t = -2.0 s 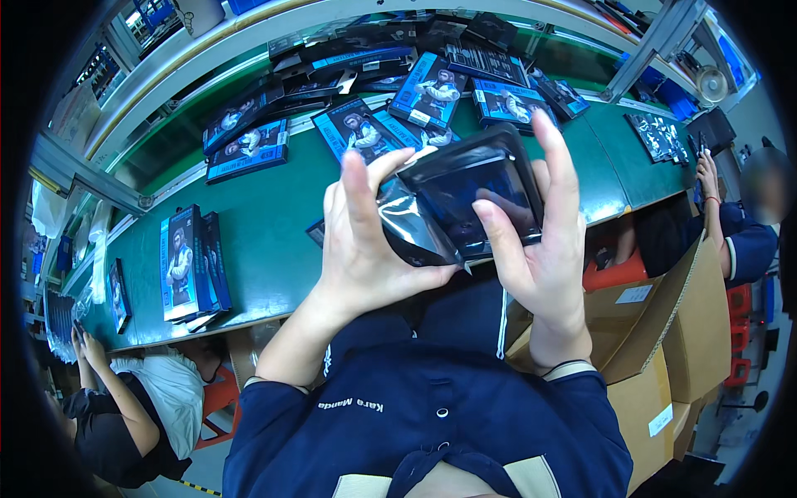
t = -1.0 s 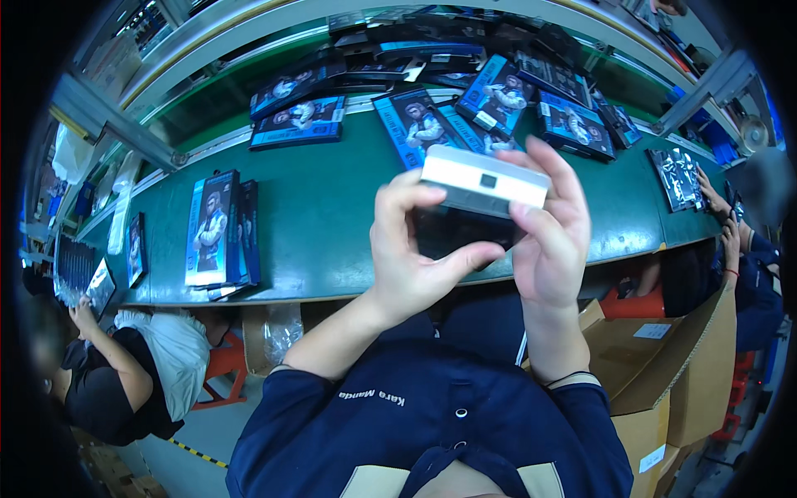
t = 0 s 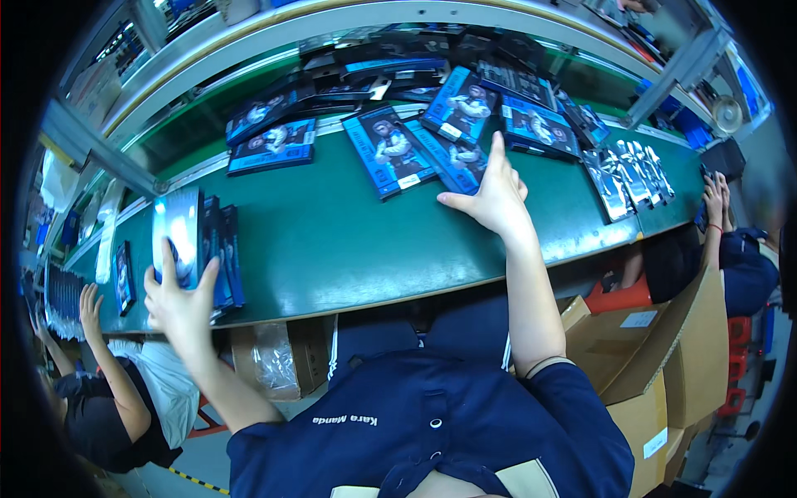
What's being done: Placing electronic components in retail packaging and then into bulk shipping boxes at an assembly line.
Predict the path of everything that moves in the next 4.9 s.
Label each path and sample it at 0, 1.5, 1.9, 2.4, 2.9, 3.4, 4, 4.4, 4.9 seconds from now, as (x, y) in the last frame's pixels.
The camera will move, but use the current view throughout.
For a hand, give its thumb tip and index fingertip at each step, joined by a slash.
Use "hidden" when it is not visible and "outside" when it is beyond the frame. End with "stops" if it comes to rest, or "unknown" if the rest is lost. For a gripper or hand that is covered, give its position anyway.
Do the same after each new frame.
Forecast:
blue and black retail box: (178, 239) (185, 266) (185, 266) (185, 266) (185, 266) hidden hidden hidden hidden
blue and black retail box: (453, 157) (444, 266) (424, 261) (435, 229) (417, 242) (169, 250) (186, 272) stops
black tray with bagged component: (606, 186) (539, 215) (515, 229) hidden hidden hidden hidden hidden hidden
blue and black retail box: (387, 151) (387, 151) (387, 151) (387, 151) (387, 151) (385, 155) (393, 258) (390, 230) (449, 249)
black tray with bagged component: hidden hidden hidden hidden hidden (617, 179) (615, 168) (609, 231) (536, 242)
left hand: (220, 268)/(175, 245) (452, 316)/(457, 191) (467, 298)/(455, 160) (447, 268)/(379, 210) (403, 238)/(371, 214) (213, 268)/(173, 240) (386, 286)/(387, 252) (407, 283)/(421, 214) (462, 293)/(463, 180)
right hand: (439, 200)/(499, 134) (569, 231)/(591, 195) (520, 251)/(548, 170) (452, 225)/(454, 207) (431, 245)/(472, 233) (375, 217)/(388, 174) (620, 187)/(626, 193) (621, 244)/(621, 243) (572, 236)/(565, 204)

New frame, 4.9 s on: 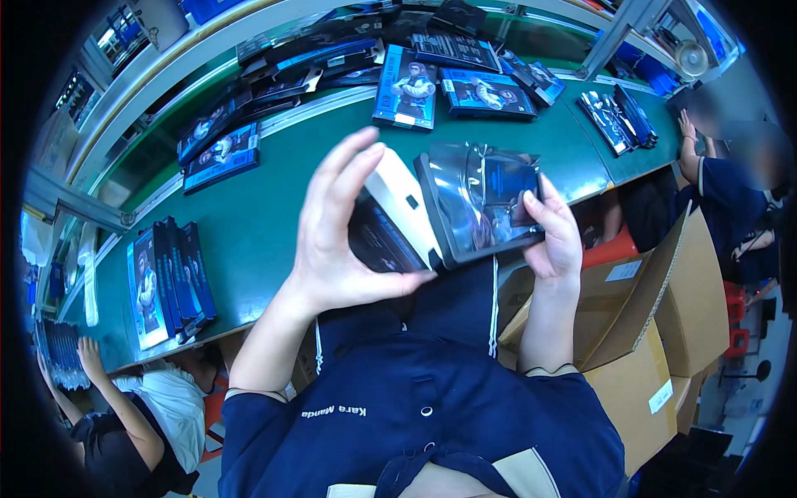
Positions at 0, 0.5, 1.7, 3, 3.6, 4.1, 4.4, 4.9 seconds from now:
blue and black retail box: (389, 224) (386, 254) (360, 195) (118, 262) (137, 298) stops
black tray with bagged component: (483, 203) (495, 180) (290, 174) hidden hidden hidden hidden hidden
blue and black retail box: (407, 88) (407, 88) (407, 88) (417, 84) (354, 240) (340, 231) (391, 233) (376, 255)
black tray with bagged component: hidden hidden hidden (610, 127) (607, 117) (595, 179) (471, 207) (471, 202)
left hand: (416, 268)/(390, 150) (419, 300)/(406, 156) (438, 229)/(298, 149) (161, 287)/(111, 274) (361, 294)/(397, 258) (379, 269)/(372, 202) (417, 268)/(392, 172) (422, 293)/(363, 140)
right hand: (533, 194)/(522, 162) (564, 183)/(565, 154) (398, 206)/(393, 189) (373, 155)/(390, 93) (597, 136)/(614, 129) (607, 185)/(633, 199) (518, 188)/(529, 164) (539, 181)/(575, 135)

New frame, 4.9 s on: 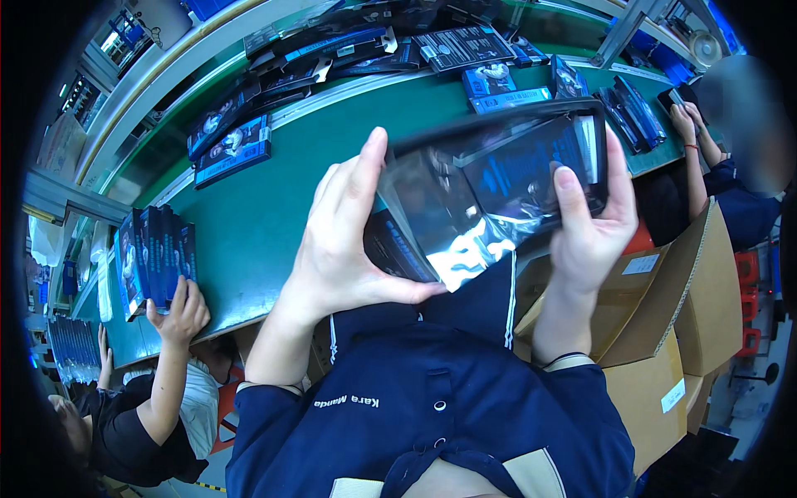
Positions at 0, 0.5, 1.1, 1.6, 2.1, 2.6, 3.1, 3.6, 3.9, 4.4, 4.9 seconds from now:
blue and black retail box: (392, 247) (415, 231) (389, 200) (400, 213) (213, 252) stops
black tray with bagged component: (492, 193) (441, 157) hidden hidden hidden hidden hidden hidden hidden hidden hidden
blue and black retail box: (511, 101) (511, 101) (511, 101) (511, 101) (447, 124) (332, 155) (362, 241) (367, 231) (378, 226) (359, 261) (325, 237)
black tray with bagged component: hidden hidden hidden hidden hidden (610, 115) (579, 168) (471, 198) (541, 164) (483, 183) (459, 169)
left hand: (439, 285)/(379, 128) (474, 254)/(301, 142) (358, 179)/(318, 159) (418, 299)/(391, 187) (311, 235)/(273, 191) (386, 229)/(352, 166) (350, 233)/(354, 184) (409, 269)/(359, 161) (412, 277)/(372, 165) (415, 308)/(352, 145) (403, 249)/(318, 120)
right hand: (560, 173)/(597, 127) (454, 197)/(478, 148) (416, 173)/(435, 155) (408, 150)/(421, 123) (501, 144)/(520, 132) (608, 130)/(621, 134) (600, 186)/(611, 182) (511, 198)/(524, 156) (569, 192)/(587, 152) (567, 186)/(612, 124) (536, 151)/(564, 68)

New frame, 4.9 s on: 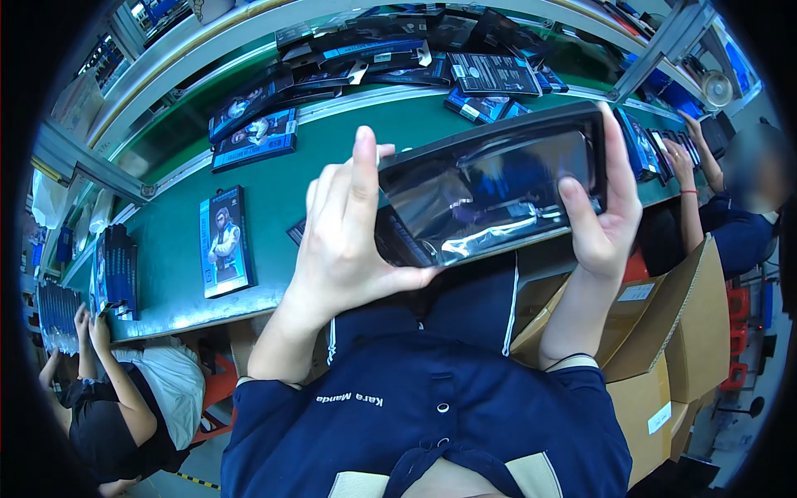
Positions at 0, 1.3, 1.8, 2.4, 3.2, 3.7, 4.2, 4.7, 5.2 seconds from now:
blue and black retail box: (367, 237) (411, 208) (393, 217) (301, 204) (180, 236) stops
black tray with bagged component: (492, 187) (405, 201) hidden hidden hidden hidden hidden hidden hidden
left hand: (426, 257)/(372, 122) (457, 248)/(362, 184) (374, 203)/(334, 184) (344, 259)/(276, 174) (403, 240)/(406, 182) (433, 222)/(425, 172) (430, 226)/(414, 184) (434, 222)/(422, 174) (442, 212)/(437, 163)
right hand: (562, 178)/(595, 106) (433, 204)/(417, 161) (428, 203)/(455, 182) (380, 241)/(397, 207) (746, 362)/(739, 355) unknown

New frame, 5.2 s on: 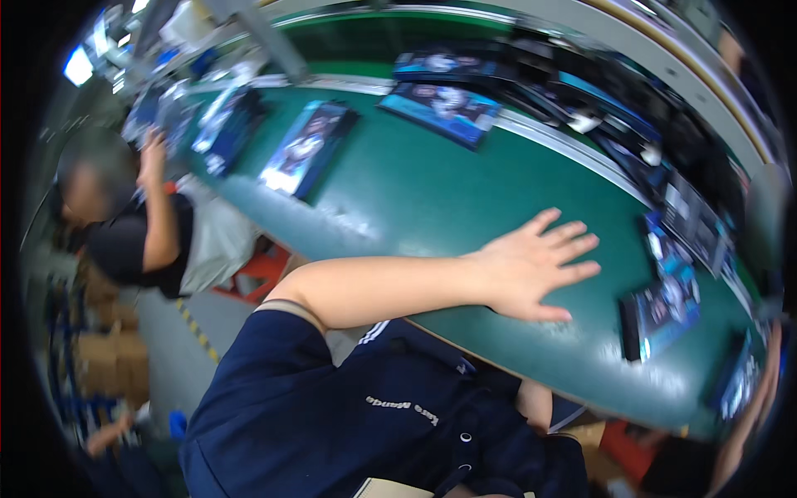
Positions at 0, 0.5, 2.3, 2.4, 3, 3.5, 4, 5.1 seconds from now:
blue and black retail box: hidden (538, 457) (528, 240) (528, 240) (528, 240) (528, 240) (528, 240) (515, 277)
stack of blue retail boxes: (735, 377) (735, 377) (703, 360) (701, 360) (704, 338) (696, 406) (639, 355) (290, 148)
left hand: (562, 318)/(593, 268) (494, 463)/(559, 465) (647, 403)/(688, 351) (663, 389)/(701, 339) (714, 356)/(713, 307) (653, 440)/(690, 371) (569, 395)/(597, 227) (513, 346)/(572, 307)
right hand: (519, 306)/(528, 287) outside (673, 389)/(689, 400) (685, 385)/(696, 402) (720, 353)/(722, 358) (667, 454)/(689, 447) (609, 448)/(688, 392) (647, 405)/(648, 418)

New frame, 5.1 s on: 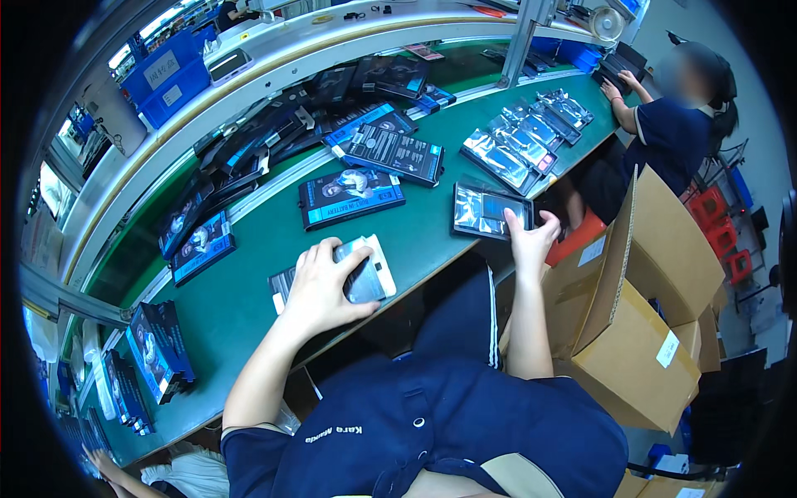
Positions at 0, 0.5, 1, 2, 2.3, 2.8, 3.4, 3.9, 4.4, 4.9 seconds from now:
blue and black retail box: (331, 279) (372, 284) (327, 303) (330, 261) (328, 260) (230, 310) (232, 326) stops
black tray with bagged component: (492, 213) (430, 244) (421, 245) hidden hidden hidden hidden hidden hidden hidden
blue and black retail box: (351, 197) (351, 197) (351, 197) (351, 197) (351, 197) (339, 214) (325, 274) (345, 274) (357, 271) (352, 267)
black tray with bagged component: (501, 162) (501, 162) (501, 162) (501, 162) (501, 162) (501, 162) (499, 190) (447, 228) (434, 199) (372, 220)
left hand: (369, 305)/(362, 248) (402, 315)/(359, 233) (387, 323)/(356, 217) (311, 250)/(280, 245) (320, 272)/(290, 259) (265, 317)/(226, 296) (362, 308)/(375, 308) (402, 294)/(382, 227) (402, 302)/(344, 201) (404, 279)/(328, 192)
right hand: (506, 214)/(523, 217) (461, 224)/(455, 212) (457, 219)/(456, 137) (346, 238)/(361, 224) (342, 275)/(365, 243) (340, 265)/(335, 224) (512, 193)/(528, 188) (479, 207)/(496, 175) (464, 200)/(484, 166) (394, 243)/(379, 174)

